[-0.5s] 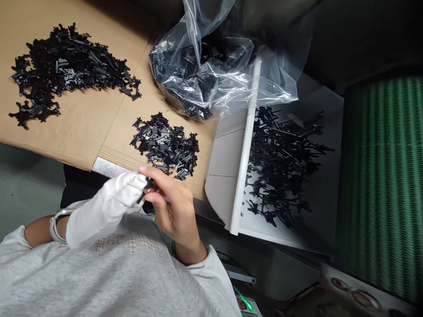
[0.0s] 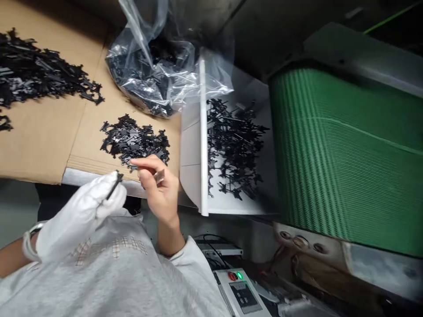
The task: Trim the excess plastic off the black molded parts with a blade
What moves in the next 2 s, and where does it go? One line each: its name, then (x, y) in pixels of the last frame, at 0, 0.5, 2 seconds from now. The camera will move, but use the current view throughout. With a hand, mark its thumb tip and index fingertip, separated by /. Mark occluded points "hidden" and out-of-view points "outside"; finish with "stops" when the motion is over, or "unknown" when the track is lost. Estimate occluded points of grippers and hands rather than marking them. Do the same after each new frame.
metal utility knife: (157, 177) (147, 178) (144, 175)
right hand: (133, 169)/(120, 168) (123, 173)/(129, 189) (124, 175)/(127, 189)

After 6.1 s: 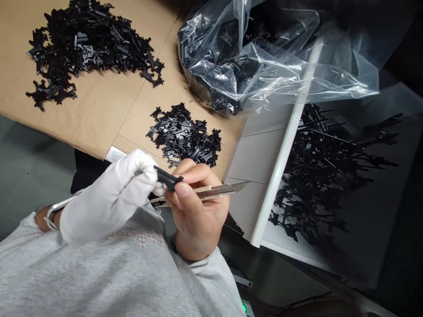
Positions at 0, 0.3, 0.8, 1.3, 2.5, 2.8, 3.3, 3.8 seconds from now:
metal utility knife: (207, 192) (208, 185) (194, 179) (180, 184) (192, 176) (206, 171) (221, 165) (183, 162)
black molded plastic part: (167, 179) (168, 180) (164, 175) (160, 171) (173, 155) (205, 151) hidden hidden
right hand: (174, 182)/(171, 187) (174, 180)/(175, 191) (192, 181)/(175, 143) (172, 191)/(179, 164) (165, 169)/(167, 148) (194, 145)/(201, 137) (202, 153)/(208, 143) (147, 145)/(150, 138)

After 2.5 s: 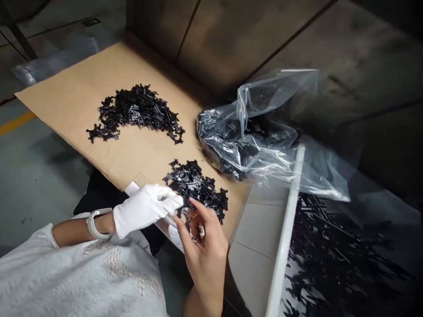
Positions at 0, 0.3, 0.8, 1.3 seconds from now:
metal utility knife: (201, 231) (212, 229) (225, 227) (196, 215)
black molded plastic part: (186, 205) (211, 207) hidden hidden
left hand: (183, 201)/(170, 215) (144, 133)/(143, 129) (142, 119)/(137, 119) (170, 185)/(159, 191)
right hand: (176, 216)/(183, 199) (202, 199)/(208, 193) (210, 210)/(214, 201) (171, 194)/(172, 187)

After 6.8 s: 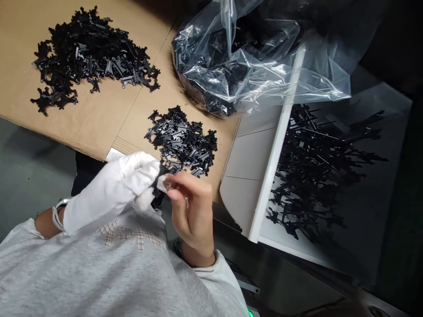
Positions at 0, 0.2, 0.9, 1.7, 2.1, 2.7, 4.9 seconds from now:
metal utility knife: (169, 186) (210, 189) (220, 183) (175, 158) (182, 174) (161, 184) (196, 177)
black molded plastic part: hidden hidden hidden (152, 140) (157, 150) (148, 171) (152, 183)
left hand: (158, 164)/(147, 182) (162, 144)/(161, 157) (124, 87)/(121, 87) (135, 139)/(141, 128) (151, 134)/(149, 141) (156, 145)/(148, 169) (160, 148)/(152, 175)
right hand: (164, 193)/(163, 174) (204, 188)/(205, 174) (216, 183)/(214, 173) (159, 151)/(154, 145) (163, 154)/(153, 158) (156, 194)/(156, 146) (156, 170)/(157, 167)

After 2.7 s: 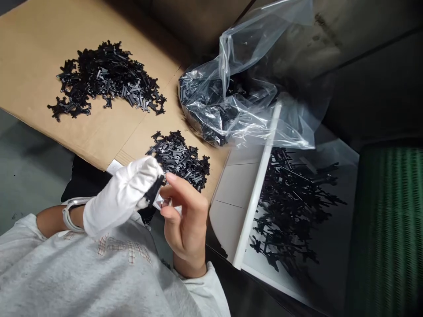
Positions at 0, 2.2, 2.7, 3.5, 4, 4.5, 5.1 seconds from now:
metal utility knife: (166, 203) (195, 201) (193, 201) (181, 182) (164, 185) (168, 199) (178, 196)
black molded plastic part: (154, 189) (155, 200) (153, 200) (151, 187) (152, 181) stops
left hand: (163, 167)/(153, 187) (165, 170)/(154, 192) (170, 170)/(145, 189) (157, 170)/(141, 187) (152, 170)/(136, 188) unknown
right hand: (158, 211)/(167, 172) (161, 190)/(161, 186) (158, 187)/(155, 189) (157, 180)/(156, 185) (154, 193)/(153, 170) (157, 204)/(159, 176) (163, 195)/(172, 171)

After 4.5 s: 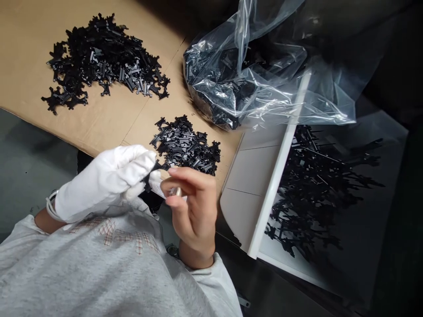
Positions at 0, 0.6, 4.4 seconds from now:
metal utility knife: (175, 191) (187, 187) (166, 183)
right hand: (163, 197)/(164, 167) (170, 187)/(179, 160) (139, 198)/(140, 158)

